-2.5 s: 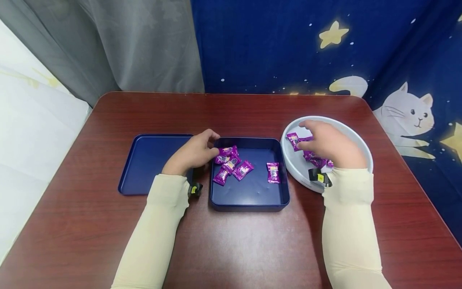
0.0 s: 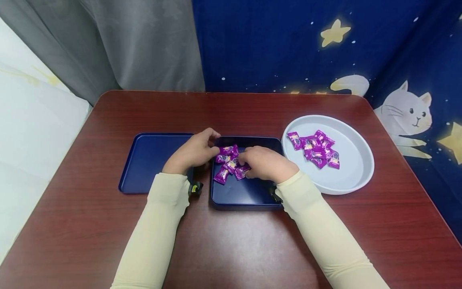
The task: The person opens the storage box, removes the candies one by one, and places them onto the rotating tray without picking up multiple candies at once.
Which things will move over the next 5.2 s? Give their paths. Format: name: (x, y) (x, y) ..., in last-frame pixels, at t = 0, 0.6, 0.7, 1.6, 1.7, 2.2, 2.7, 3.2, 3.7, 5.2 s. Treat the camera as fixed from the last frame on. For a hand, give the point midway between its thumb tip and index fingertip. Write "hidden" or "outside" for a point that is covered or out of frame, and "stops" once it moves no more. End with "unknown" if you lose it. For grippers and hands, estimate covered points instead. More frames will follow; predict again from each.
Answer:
purple wrapped candy: (242, 171) (246, 169) (246, 169) (248, 167) (248, 167) (251, 161) (249, 159) (252, 156) (257, 151) (289, 135)
right hand: (239, 172) (244, 168) (242, 170) (243, 166) (243, 166) (248, 162) (244, 161) (246, 156) (251, 153) (284, 137)

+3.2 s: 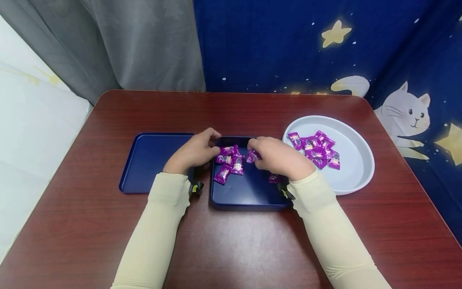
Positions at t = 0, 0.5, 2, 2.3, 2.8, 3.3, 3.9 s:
purple wrapped candy: (253, 157) (259, 152) (290, 136) (294, 136) (303, 137) (304, 139) (299, 144)
right hand: (248, 157) (253, 154) (286, 138) (289, 137) (299, 138) (301, 141) (302, 141)

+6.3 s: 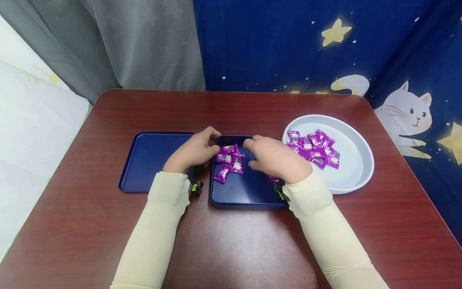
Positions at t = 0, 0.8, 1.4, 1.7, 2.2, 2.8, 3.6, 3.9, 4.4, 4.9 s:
purple wrapped candy: (238, 163) (236, 165) (239, 166) (243, 171) (243, 170) (244, 169) (246, 167) (247, 164) (251, 158) (260, 150)
right hand: (242, 157) (233, 167) (238, 168) (241, 171) (236, 168) (240, 170) (245, 169) (244, 166) (245, 158) (255, 151)

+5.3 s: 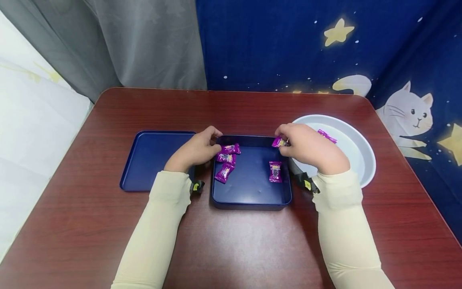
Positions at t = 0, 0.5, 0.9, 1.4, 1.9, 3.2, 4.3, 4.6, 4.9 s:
purple wrapped candy: (279, 142) (299, 137) (307, 141) (306, 140) stops
right hand: (275, 143) (295, 139) (303, 141) (301, 143) (301, 143) (298, 139) (267, 144) (253, 150) (248, 155)

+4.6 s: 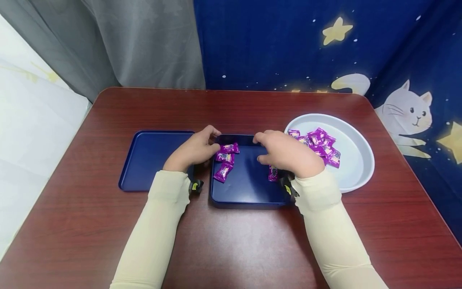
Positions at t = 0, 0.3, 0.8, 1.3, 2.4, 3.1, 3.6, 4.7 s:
purple wrapped candy: (274, 173) (274, 173) hidden hidden (270, 178) (256, 170) (256, 168) (253, 165)
right hand: (252, 151) (247, 156) (248, 164) (255, 170) (254, 161) (253, 159) (253, 160) (252, 167)

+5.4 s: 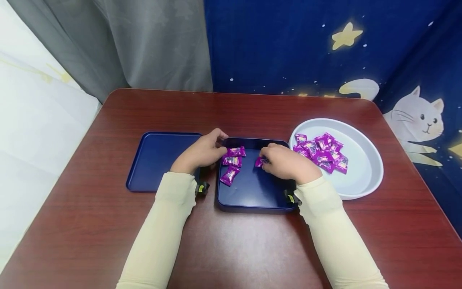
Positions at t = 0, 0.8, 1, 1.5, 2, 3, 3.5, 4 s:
purple wrapped candy: (261, 162) (260, 157) (260, 157) (272, 149) (309, 141) (323, 142) stops
right hand: (258, 162) (256, 160) (255, 160) (268, 151) (305, 141) (321, 145) stops

